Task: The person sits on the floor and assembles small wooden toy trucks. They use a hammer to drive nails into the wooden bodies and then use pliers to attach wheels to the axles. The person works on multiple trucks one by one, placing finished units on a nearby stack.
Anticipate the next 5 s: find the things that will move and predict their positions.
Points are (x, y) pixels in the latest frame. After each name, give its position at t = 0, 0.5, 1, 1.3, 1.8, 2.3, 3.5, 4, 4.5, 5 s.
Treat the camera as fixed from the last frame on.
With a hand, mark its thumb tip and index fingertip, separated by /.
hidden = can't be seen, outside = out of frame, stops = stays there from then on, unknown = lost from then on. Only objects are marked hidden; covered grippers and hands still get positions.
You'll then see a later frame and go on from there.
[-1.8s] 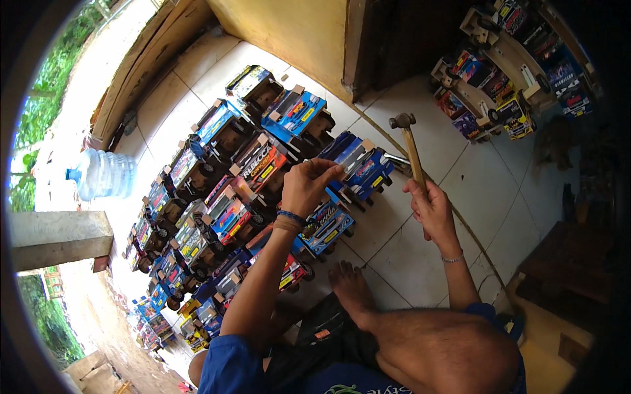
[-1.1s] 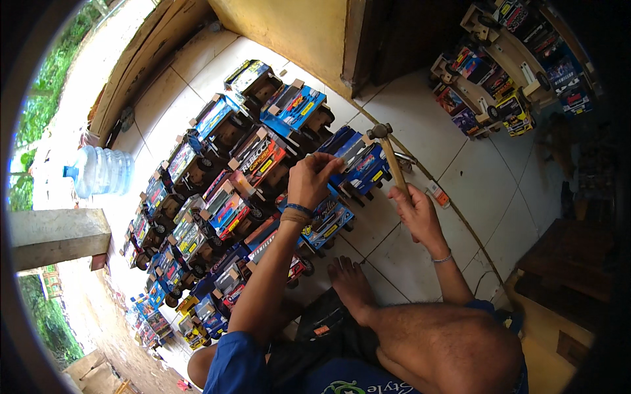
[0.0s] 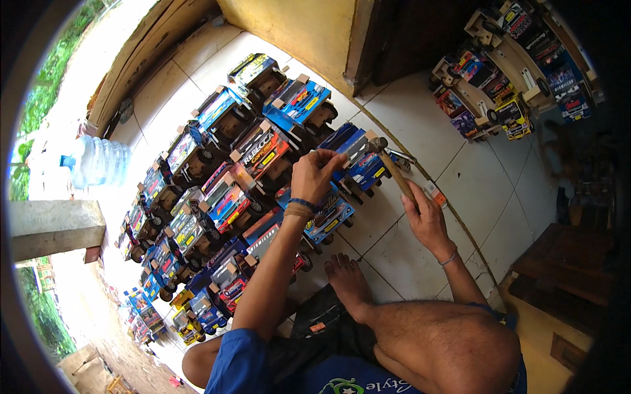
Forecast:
wooden-handled hammer: (395, 172) (398, 169) (400, 174) (400, 167) (393, 171) (358, 187) (365, 197) (362, 201) (349, 221) (342, 220)
small wooden mirror tab: hidden hidden hidden hidden hidden (279, 195) (298, 211) stops
left hand: (342, 156)/(336, 161) (342, 156)/(337, 159) (344, 155)/(338, 158) (344, 156)/(338, 158) (335, 149)/(329, 146) (276, 194)/(283, 182) (297, 210)/(293, 206) stops
right hand: (406, 198)/(407, 178) (410, 195)/(413, 168) (409, 197)/(413, 174) (411, 191)/(414, 164) (405, 199)/(408, 170) (370, 215)/(373, 184) (374, 226)/(377, 196) (374, 229)/(374, 200) (373, 236)/(361, 218) (369, 236)/(355, 216)

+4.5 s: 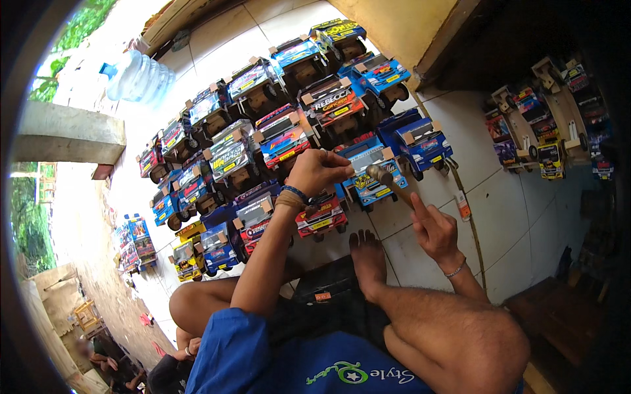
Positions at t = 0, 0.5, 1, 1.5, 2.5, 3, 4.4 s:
wooden-handled hammer: (399, 193) (389, 192) (448, 143) (271, 285) (267, 255) (271, 247) (263, 223)
left hand: (350, 171)/(344, 168) (351, 169)/(346, 165) (302, 180)/(298, 166) (239, 358)/(240, 354) (284, 318)/(283, 317) (278, 322)/(277, 320) (276, 318)/(269, 321)
right hand: (415, 215)/(414, 192) (408, 215)/(404, 191) (412, 190)/(417, 129) (277, 295)/(279, 289) (280, 268)/(283, 265) (282, 259)/(285, 256) (271, 233)/(274, 232)

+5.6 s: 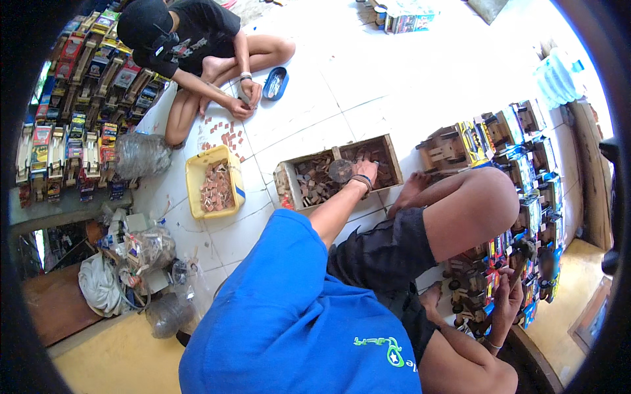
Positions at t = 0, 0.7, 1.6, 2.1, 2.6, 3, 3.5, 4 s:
wooden-handled hammer: (515, 276) (514, 277) (532, 310) (506, 326) (494, 335) (499, 351) (508, 346) (533, 324)
small wooden mirror tab: hidden (391, 165) (550, 317) (520, 335) (508, 344) (556, 319) (563, 284) (564, 278)
left hand: (373, 171)/(373, 167) (381, 161)/(374, 166) (524, 292)/(519, 290) (508, 299)/(501, 304) (497, 334)/(492, 331) (545, 296)/(541, 294) (555, 268)/(556, 260) (555, 264)/(554, 258)
right hand: (505, 276)/(501, 271) (502, 281)/(499, 276) (531, 304)/(524, 299) (504, 326)/(499, 317) (493, 335)/(490, 325) (500, 348)/(493, 346) (509, 342)/(502, 340) (534, 323)/(530, 322)

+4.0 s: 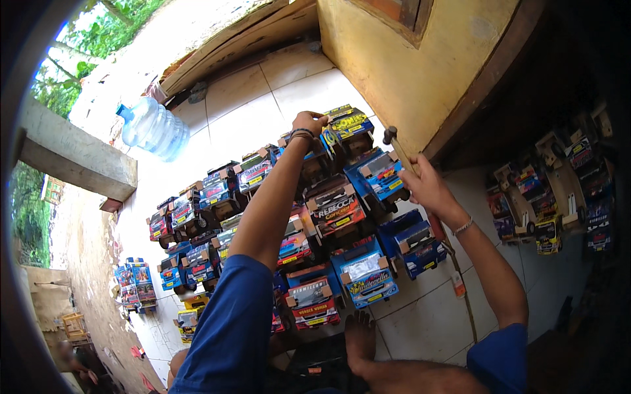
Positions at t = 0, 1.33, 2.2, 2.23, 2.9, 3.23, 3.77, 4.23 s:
wooden-handled hammer: (406, 163) (373, 132) (364, 127) (365, 123) (203, 203) (241, 372) (257, 335) (259, 317)
small wooden mirror tab: (326, 119) (328, 119) (329, 118) (329, 119) (312, 161) hidden hidden hidden
left hand: (328, 118)/(323, 119) (332, 118)/(326, 119) (331, 118)/(326, 119) (331, 118)/(325, 118) (174, 273)/(182, 270) (217, 383)/(216, 379) outside/(254, 393) (236, 390)/(239, 389)
right hand: (401, 165)/(403, 166) (380, 143)/(379, 129) (377, 141)/(367, 115) (377, 139)/(369, 114) (240, 260)/(226, 215) (266, 382)/(242, 363) (274, 350)/(266, 333) (279, 336)/(270, 314)

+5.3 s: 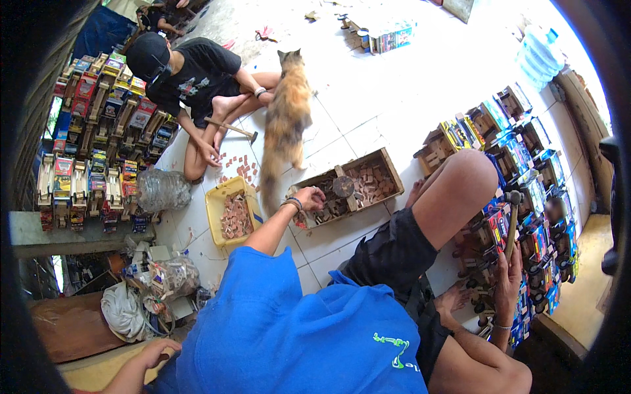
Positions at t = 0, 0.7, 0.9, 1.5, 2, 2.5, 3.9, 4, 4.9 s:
wooden-handled hammer: (511, 234) (511, 235) (510, 234) (509, 234) (507, 235) (537, 240) (549, 324) (552, 320) (565, 300)
small wooden mirror tab: hidden hidden hidden hidden (329, 197) (525, 173) (576, 266) stops
left hand: (322, 208)/(323, 198) (318, 205)/(320, 204) (317, 204)/(322, 203) (322, 198)/(325, 197) (328, 197)/(326, 194) (501, 165)/(508, 156) (575, 260)/(574, 256) stops
right hand: (503, 255)/(508, 240) (503, 254)/(508, 239) (503, 254)/(508, 239) (503, 254)/(507, 239) (500, 255)/(504, 241) (524, 261)/(530, 242) (542, 325)/(540, 322) (546, 319)/(542, 318) (562, 303)/(559, 303)

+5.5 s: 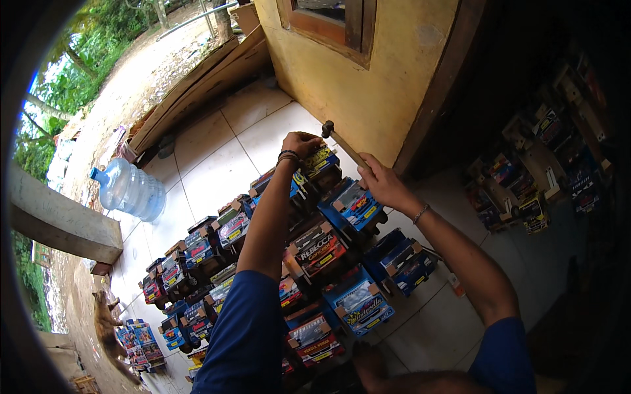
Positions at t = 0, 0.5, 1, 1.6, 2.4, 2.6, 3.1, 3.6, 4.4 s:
wooden-handled hammer: (352, 154) (342, 147) (341, 157) (343, 150) (353, 208) (281, 275) outside outside hidden
left hand: (320, 140)/(316, 139) (317, 141)/(314, 140) (318, 140)/(316, 139) (320, 141)/(318, 140) (270, 172)/(284, 173) (252, 296)/(271, 273) outside outside outside
right hand: (360, 168)/(361, 158) (354, 165)/(355, 155) (353, 169)/(352, 156) (356, 166)/(355, 154) (346, 206)/(343, 197) (275, 296)/(276, 260) outside/(309, 390) outside (348, 354)/(346, 349)

